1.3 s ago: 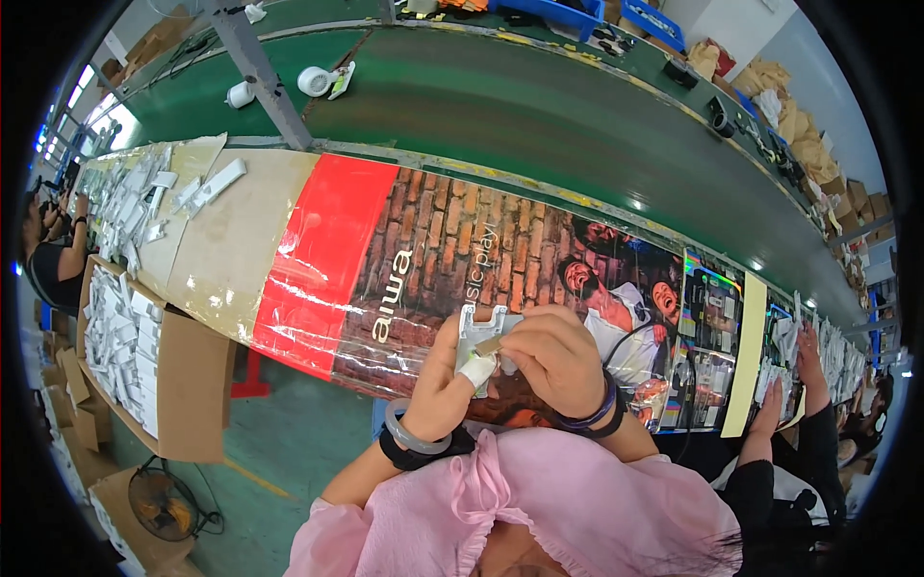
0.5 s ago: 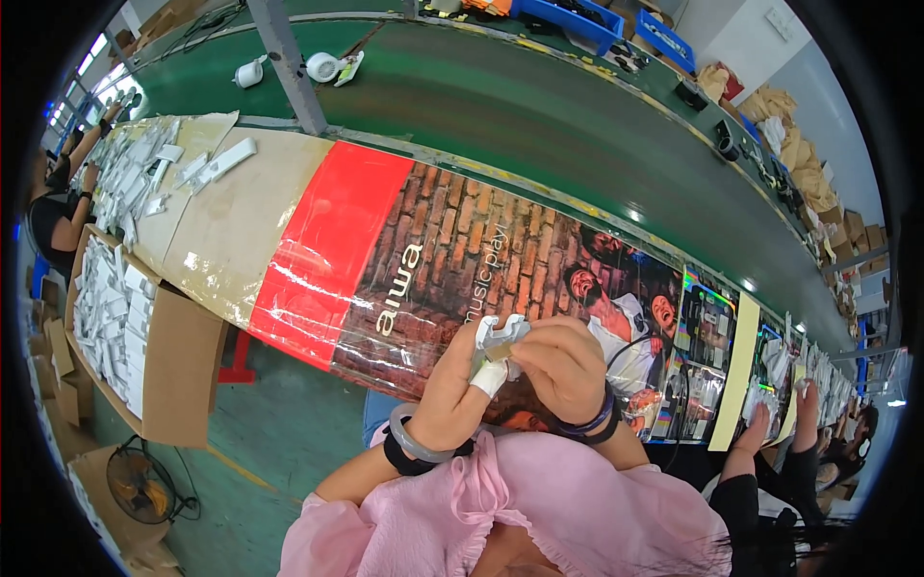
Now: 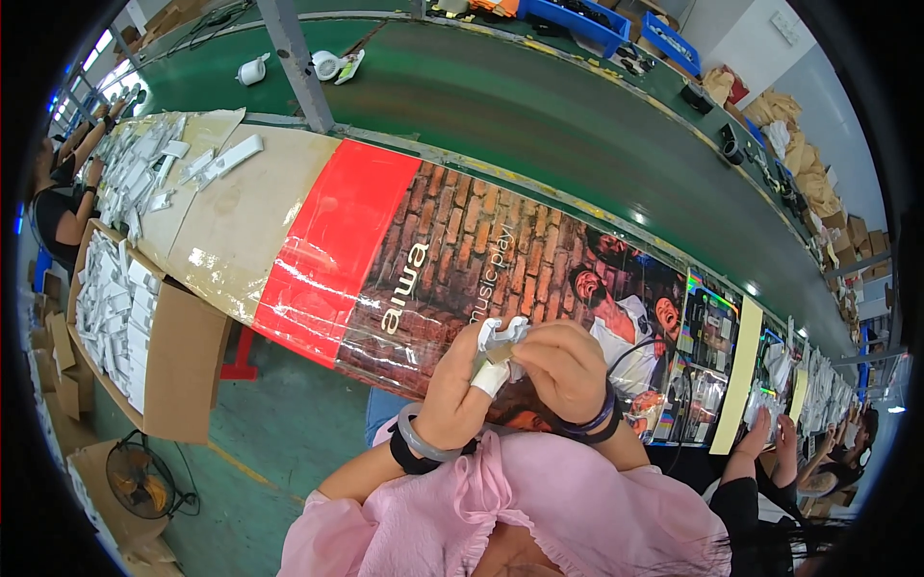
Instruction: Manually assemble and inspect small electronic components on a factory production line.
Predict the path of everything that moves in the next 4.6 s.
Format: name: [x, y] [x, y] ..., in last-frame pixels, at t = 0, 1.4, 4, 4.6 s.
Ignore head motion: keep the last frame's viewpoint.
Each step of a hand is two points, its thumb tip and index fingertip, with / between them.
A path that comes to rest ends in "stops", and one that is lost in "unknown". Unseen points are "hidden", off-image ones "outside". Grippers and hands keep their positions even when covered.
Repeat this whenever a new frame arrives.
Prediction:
white handheld fan assembly with green battery: [500, 343] [494, 344] [569, 110] [569, 110]
left hand: [495, 367]/[502, 324] [495, 361]/[497, 327] [518, 224]/[528, 214] [483, 221]/[501, 220]
right hand: [517, 360]/[523, 351] [514, 361]/[516, 349] [504, 291]/[505, 259] [486, 305]/[490, 269]

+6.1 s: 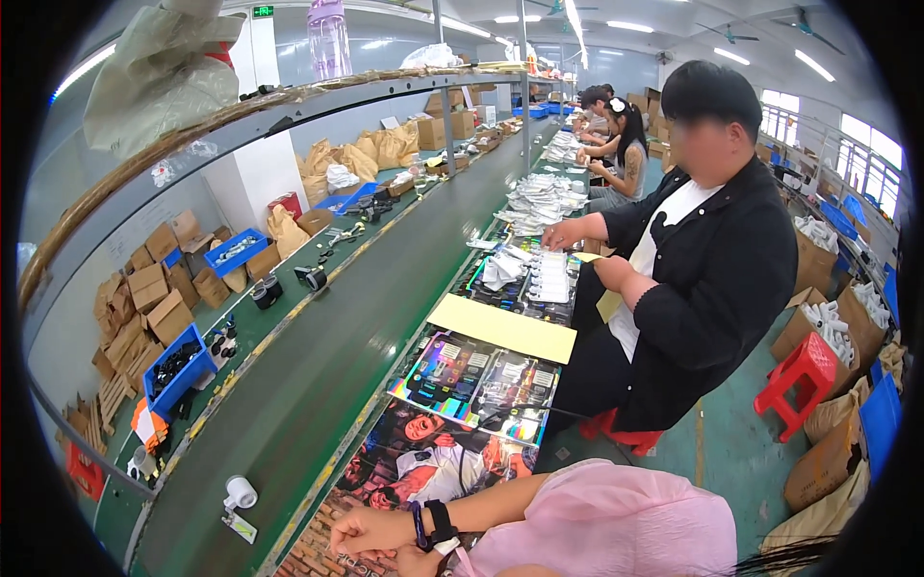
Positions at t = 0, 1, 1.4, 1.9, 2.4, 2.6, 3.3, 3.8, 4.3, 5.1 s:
left hand: [346, 529]/[346, 517] [367, 533]/[364, 523] [359, 530]/[350, 521] [371, 531]/[371, 520] [366, 525]/[419, 504] [385, 524]/[427, 515] [354, 543]/[350, 534] [346, 534]/[342, 526] [440, 523]/[418, 501] [481, 514]/[463, 501]
right hand: [341, 546]/[341, 549] [364, 513]/[370, 508] [361, 492]/[342, 477] [333, 516]/[325, 518] [335, 496]/[329, 495] [362, 509]/[348, 506] [376, 512]/[351, 510] [367, 504]/[347, 503] [376, 498]/[359, 495] [383, 503]/[381, 507]

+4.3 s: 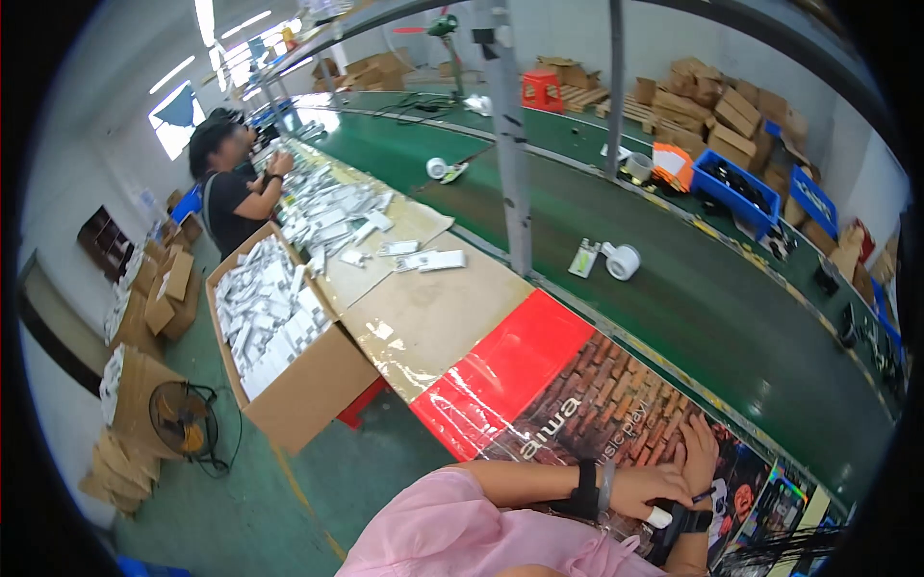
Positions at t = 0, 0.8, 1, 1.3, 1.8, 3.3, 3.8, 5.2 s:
left hand: [660, 523]/[689, 504] [656, 560]/[676, 547] [660, 562]/[679, 552] [651, 554]/[671, 539] [676, 505]/[689, 502] [688, 445]/[691, 459] [687, 447]/[690, 459] [674, 447]/[676, 462]
right hand: [681, 446]/[685, 428] [681, 459]/[676, 455] [689, 461]/[682, 458] [689, 451]/[680, 451] [675, 453]/[664, 447] [678, 458]/[676, 438] [679, 457]/[676, 436] [678, 451]/[664, 440]

